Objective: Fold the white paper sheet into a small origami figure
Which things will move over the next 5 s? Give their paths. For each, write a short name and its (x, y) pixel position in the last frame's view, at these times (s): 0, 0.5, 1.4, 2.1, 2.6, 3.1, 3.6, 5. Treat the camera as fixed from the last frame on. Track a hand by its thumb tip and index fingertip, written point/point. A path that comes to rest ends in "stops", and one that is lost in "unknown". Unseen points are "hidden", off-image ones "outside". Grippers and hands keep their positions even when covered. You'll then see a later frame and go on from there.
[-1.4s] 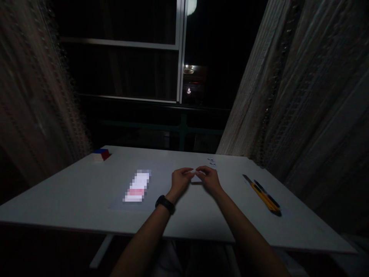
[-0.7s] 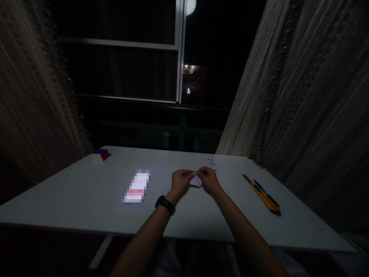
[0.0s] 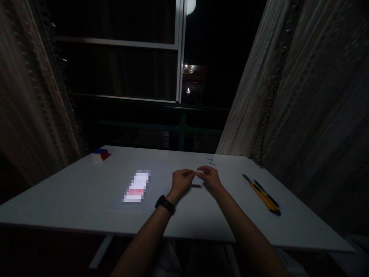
small folded white paper: (197, 180) (200, 181) (201, 183) (201, 184) (200, 184) (201, 183) (200, 182) (204, 184)
left hand: (195, 174)/(195, 173) (198, 175)/(198, 173) (199, 178)/(198, 176) (200, 178)/(200, 177) (200, 177)/(199, 176) (200, 177)/(198, 175) (201, 179)/(197, 177) (206, 180)/(201, 178)
right hand: (196, 174)/(198, 171) (201, 174)/(202, 173) (199, 182)/(201, 176) (199, 183)/(200, 176) (201, 181)/(204, 180) (202, 179)/(206, 180) (202, 177)/(204, 179) (207, 175)/(208, 179)

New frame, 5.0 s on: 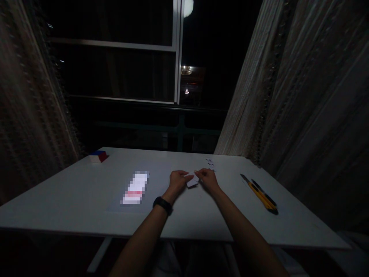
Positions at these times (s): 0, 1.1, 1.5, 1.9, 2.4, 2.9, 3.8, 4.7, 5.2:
small folded white paper: (193, 180) (190, 175) (190, 174) (189, 175) (187, 178) (187, 175) (190, 172) (187, 174) (184, 177)
left hand: (194, 177)/(190, 175) (187, 170)/(188, 172) (188, 171)/(188, 170) (187, 171)/(187, 168) (187, 171)/(186, 173) (186, 169)/(186, 171) (185, 167)/(188, 173) (185, 168)/(185, 170) (183, 167)/(184, 172)
right hand: (195, 172)/(196, 176) (191, 176)/(194, 173) (191, 177)/(192, 170) (190, 178)/(191, 169) (187, 181)/(187, 171) (191, 178)/(191, 168) (192, 174)/(194, 167) (188, 177)/(190, 166) (191, 174)/(191, 167)

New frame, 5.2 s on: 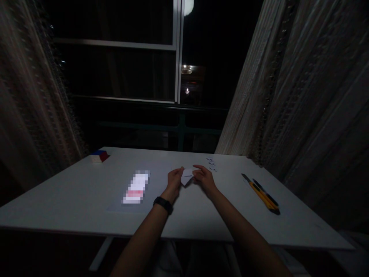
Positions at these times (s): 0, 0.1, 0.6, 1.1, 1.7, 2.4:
small folded white paper: (187, 177) (187, 177) (189, 179) (188, 180) (189, 181) (189, 184)
right hand: (194, 174)/(194, 167) (193, 175)/(193, 169) (194, 173)/(192, 171) (192, 178)/(191, 171) (193, 176)/(193, 178) (195, 177)/(195, 179)

